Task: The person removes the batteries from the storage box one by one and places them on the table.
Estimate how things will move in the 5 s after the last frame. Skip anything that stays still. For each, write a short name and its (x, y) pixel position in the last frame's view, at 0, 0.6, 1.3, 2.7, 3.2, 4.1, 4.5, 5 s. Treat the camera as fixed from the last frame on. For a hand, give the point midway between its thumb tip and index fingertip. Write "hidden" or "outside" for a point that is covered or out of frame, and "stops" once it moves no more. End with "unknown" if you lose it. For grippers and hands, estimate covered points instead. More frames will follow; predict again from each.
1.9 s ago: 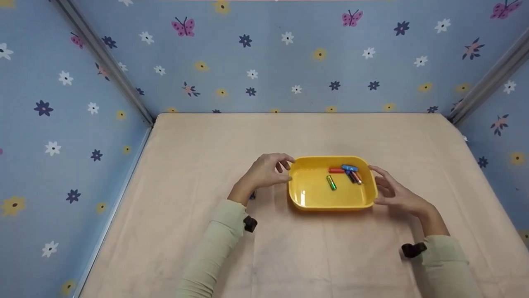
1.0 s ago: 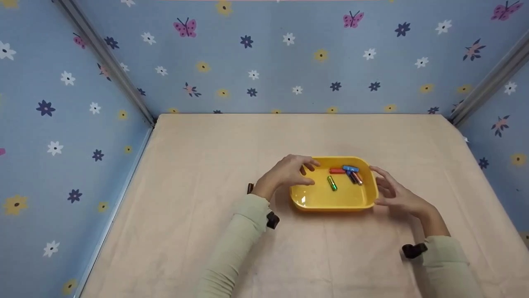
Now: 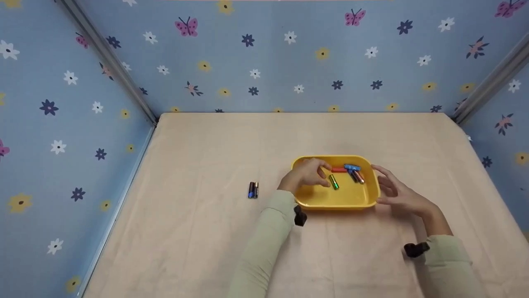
green battery: (334, 182) (334, 182) (336, 182) (336, 181) (336, 181) (337, 178) (331, 176) (322, 174)

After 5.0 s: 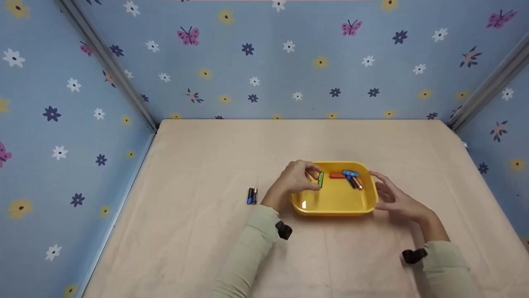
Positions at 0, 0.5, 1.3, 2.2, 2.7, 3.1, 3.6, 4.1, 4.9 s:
green battery: (321, 180) (306, 175) (275, 176) (249, 180) (246, 189) (245, 193) stops
left hand: (315, 178) (301, 173) (270, 173) (243, 177) (240, 185) (239, 190) (241, 191) (241, 191) (239, 179)

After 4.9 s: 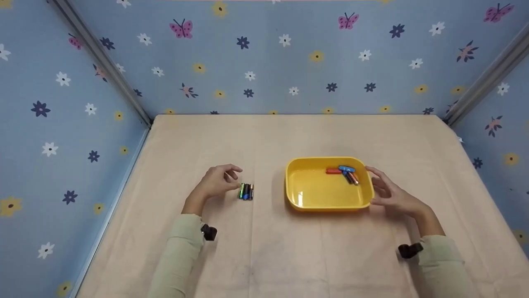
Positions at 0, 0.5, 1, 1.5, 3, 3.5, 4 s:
left hand: (235, 175) (246, 171) (263, 167) (280, 163) (314, 167) (322, 169) (324, 171)

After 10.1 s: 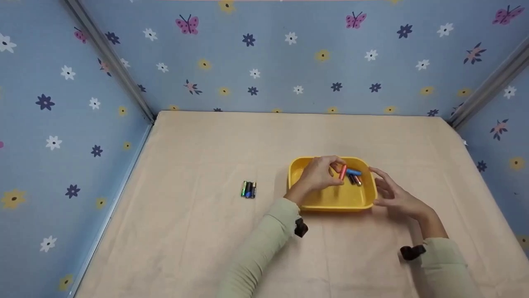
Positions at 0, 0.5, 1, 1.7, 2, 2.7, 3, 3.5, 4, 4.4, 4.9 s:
red battery: (343, 172) (334, 170) (319, 165) (284, 160) (271, 163) (247, 168) (241, 173) (241, 185) (241, 188) stops
left hand: (338, 170) (330, 168) (315, 162) (280, 156) (267, 159) (242, 165) (236, 171) (235, 183) stops

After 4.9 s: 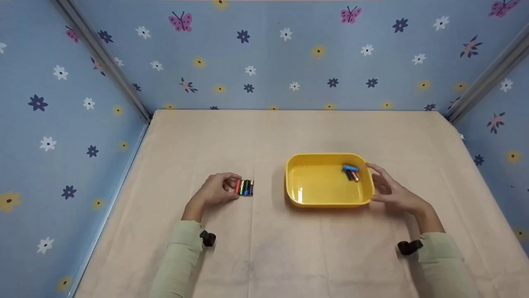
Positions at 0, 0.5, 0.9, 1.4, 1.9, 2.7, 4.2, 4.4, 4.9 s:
left hand: (234, 184) (235, 185) (232, 176) (247, 163) (262, 163) (286, 161) (318, 162) (321, 163) (329, 164)

